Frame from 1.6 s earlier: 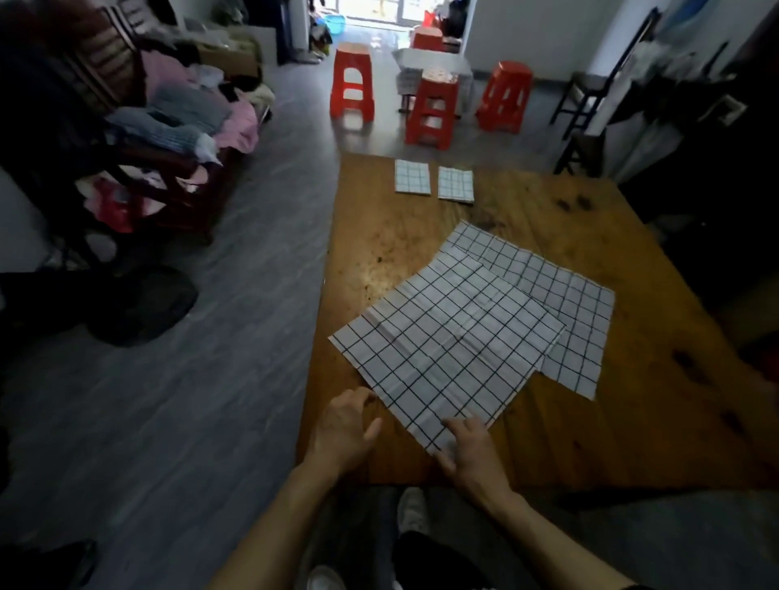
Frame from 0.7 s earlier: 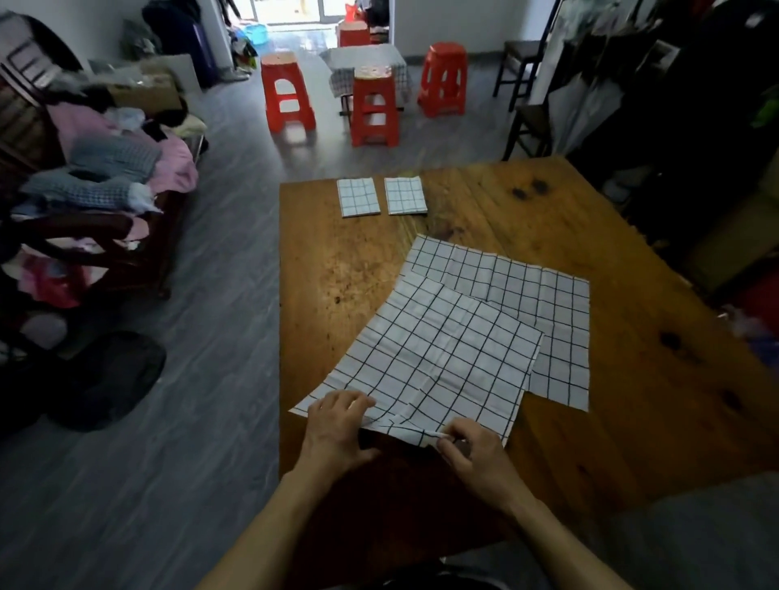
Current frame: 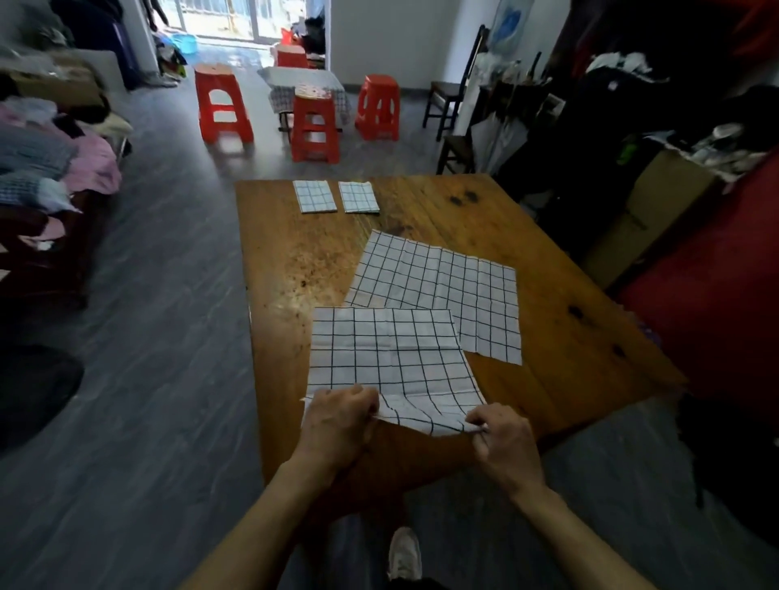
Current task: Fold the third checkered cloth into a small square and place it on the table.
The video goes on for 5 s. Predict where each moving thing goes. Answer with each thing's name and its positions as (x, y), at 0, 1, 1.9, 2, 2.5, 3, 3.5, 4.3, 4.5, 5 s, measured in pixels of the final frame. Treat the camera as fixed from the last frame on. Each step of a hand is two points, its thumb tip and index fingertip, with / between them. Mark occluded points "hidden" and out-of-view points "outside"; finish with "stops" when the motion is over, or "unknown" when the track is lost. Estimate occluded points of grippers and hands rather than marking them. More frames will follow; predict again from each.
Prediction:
white checkered cloth: (389, 369) (463, 375) (430, 356) (435, 353) (427, 353) (420, 364) (423, 367) (425, 365) (427, 365) (473, 336)
left hand: (375, 415)/(376, 413) (385, 381)/(388, 380) (359, 343)/(348, 326) (366, 348)/(355, 332) (422, 414)/(413, 393) (394, 442)/(382, 419) (375, 447)/(372, 425) (374, 434)/(371, 418) (379, 438)/(375, 419) (429, 360)/(423, 354)
right hand: (476, 438)/(466, 425) (524, 372)/(523, 368) (476, 308)/(475, 301) (476, 313)/(475, 304) (441, 405)/(429, 385) (461, 415)/(450, 387) (502, 396)/(493, 377) (476, 394)/(469, 379) (473, 391)/(467, 378) (426, 377)/(421, 367)

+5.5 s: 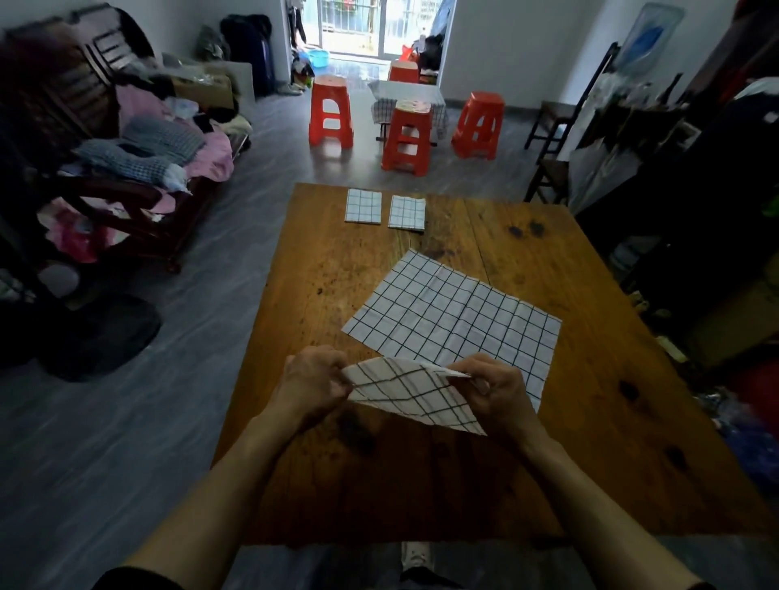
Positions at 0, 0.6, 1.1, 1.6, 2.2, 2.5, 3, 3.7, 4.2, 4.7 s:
white checkered cloth: (411, 391) (437, 378) (520, 440) (487, 457) (423, 404) (425, 419) (421, 425) (419, 430) (426, 433) (429, 432)
left hand: (354, 382)/(351, 377) (392, 361)/(390, 346) (453, 419)/(451, 406) (425, 380)/(424, 358) (378, 348)/(377, 344) (383, 371)/(377, 367) (351, 397)/(369, 394) (401, 420)/(392, 381) (425, 411)/(420, 377) (412, 420)/(406, 383)
right hand: (450, 375)/(443, 372) (520, 370)/(520, 374) (601, 412)/(597, 415) (545, 385)/(550, 389) (476, 351)/(475, 355) (476, 383)/(475, 379) (480, 399)/(470, 393) (429, 418)/(430, 377) (427, 404)/(422, 378) (449, 409)/(452, 380)

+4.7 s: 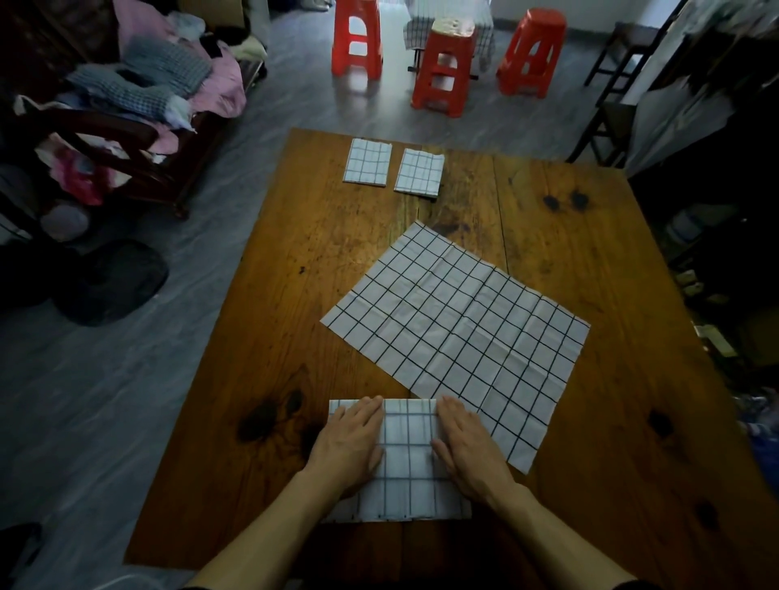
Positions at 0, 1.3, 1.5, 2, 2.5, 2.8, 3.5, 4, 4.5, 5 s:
white checkered cloth: (403, 460) (399, 460) (399, 460) (398, 460) (403, 447) (409, 407) (452, 427) (445, 510) (450, 494) (464, 493)
left hand: (386, 443)/(385, 397) (369, 434)/(371, 387) (366, 419)/(371, 381) (365, 422)/(372, 386) (412, 394)/(416, 377) (402, 371)/(400, 369) (402, 434)/(399, 419) (399, 561)/(401, 549) (416, 521)/(409, 521) (429, 458)/(423, 435)
right hand: (429, 440)/(441, 396) (438, 432)/(447, 390) (440, 418)/(447, 384) (440, 416)/(444, 400) (428, 392)/(424, 369) (437, 405)/(440, 397) (497, 448)/(496, 433) (480, 565)/(474, 537) (485, 540)/(480, 529) (507, 454)/(500, 441)

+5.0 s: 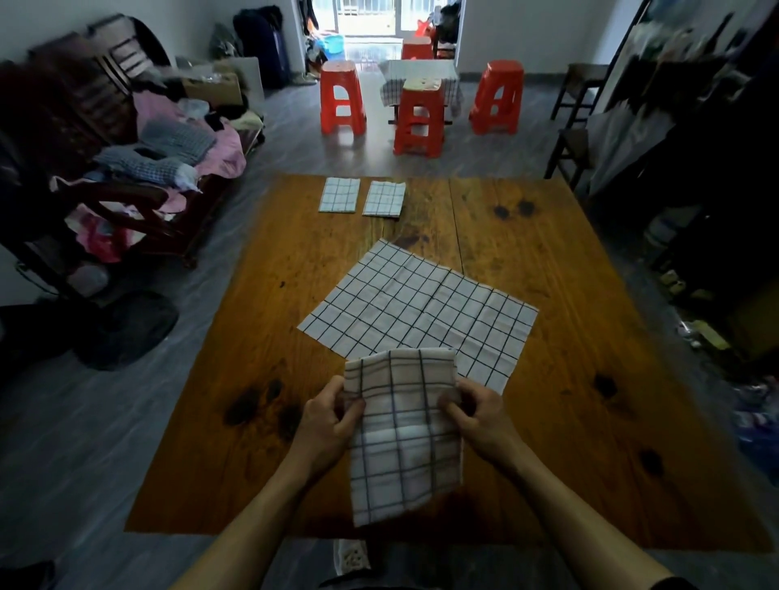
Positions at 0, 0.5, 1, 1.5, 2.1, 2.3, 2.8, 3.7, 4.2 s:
white checkered cloth: (403, 432) (399, 439) (397, 449) (384, 448) (390, 451) (390, 451) (386, 451) (395, 436) (364, 469)
left hand: (366, 400)/(366, 387) (346, 433)/(353, 420) (356, 448)/(361, 425) (376, 464)/(378, 418) (365, 460)/(358, 415) (360, 443)/(356, 416) (365, 438)/(361, 405) (360, 413)/(360, 408) (338, 437)/(336, 433)
right hand: (440, 400)/(436, 391) (447, 430)/(437, 424) (435, 429)/(431, 408) (389, 467)/(390, 418) (421, 463)/(427, 408) (414, 454)/(417, 407) (403, 452)/(396, 411) (423, 417)/(423, 417) (378, 450)/(378, 448)

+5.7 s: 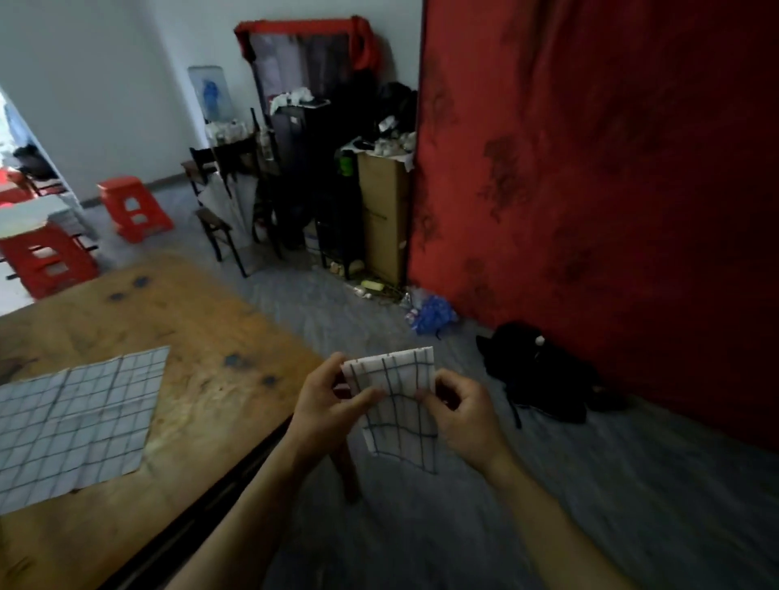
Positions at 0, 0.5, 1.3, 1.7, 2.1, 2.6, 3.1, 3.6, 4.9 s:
white checkered cloth: (397, 405) (463, 332) (412, 260) (362, 225) (321, 205) (274, 195) (236, 183) (157, 173) (4, 238)
left hand: (379, 394)/(370, 382) (444, 311)/(448, 300) (401, 242)/(400, 241) (355, 210)/(354, 210) (311, 194)/(310, 194) (264, 181)/(263, 182) (227, 165)/(227, 165) (147, 157)/(148, 160) (8, 219)/(8, 219)
right hand: (413, 388)/(419, 402) (481, 307)/(484, 306) (426, 241)/(427, 237) (371, 202)/(372, 200) (326, 183)/(325, 182) (278, 176)/(277, 173) (243, 168)/(239, 164) (161, 158)/(161, 157) outside

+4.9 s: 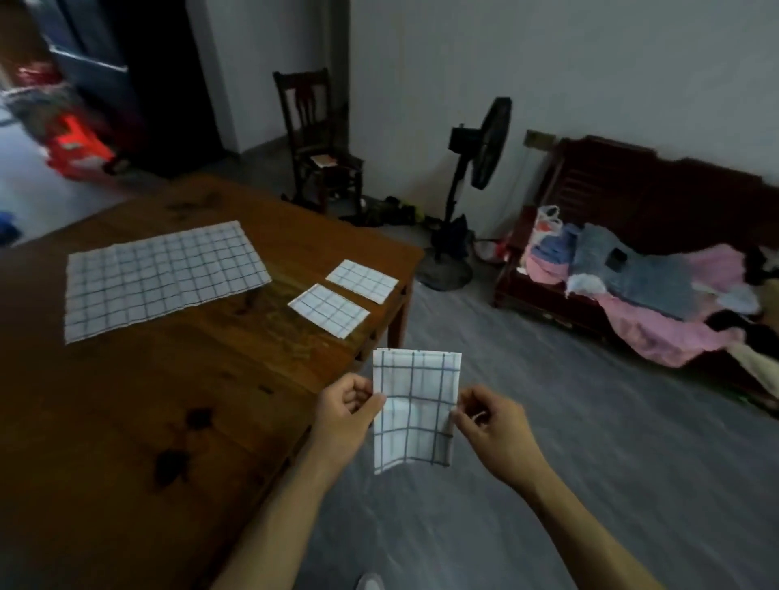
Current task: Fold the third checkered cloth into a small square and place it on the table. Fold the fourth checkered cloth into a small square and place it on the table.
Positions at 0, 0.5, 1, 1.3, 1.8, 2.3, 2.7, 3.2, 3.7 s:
white checkered cloth: (415, 408) (323, 365) (299, 348) (290, 349) (285, 346) (285, 346) (285, 346) (285, 346) hidden
left hand: (383, 396)/(380, 395) (293, 357)/(293, 361) (274, 330)/(280, 332) (265, 330)/(270, 331) (246, 323)/(249, 327) (255, 313)/(235, 313) (206, 408)/(178, 420) outside outside
right hand: (453, 412)/(455, 415) (353, 338)/(355, 339) (323, 314)/(327, 316) (306, 318)/(309, 317) (303, 292)/(303, 294) (303, 281)/(294, 279) (250, 347)/(228, 340) outside outside

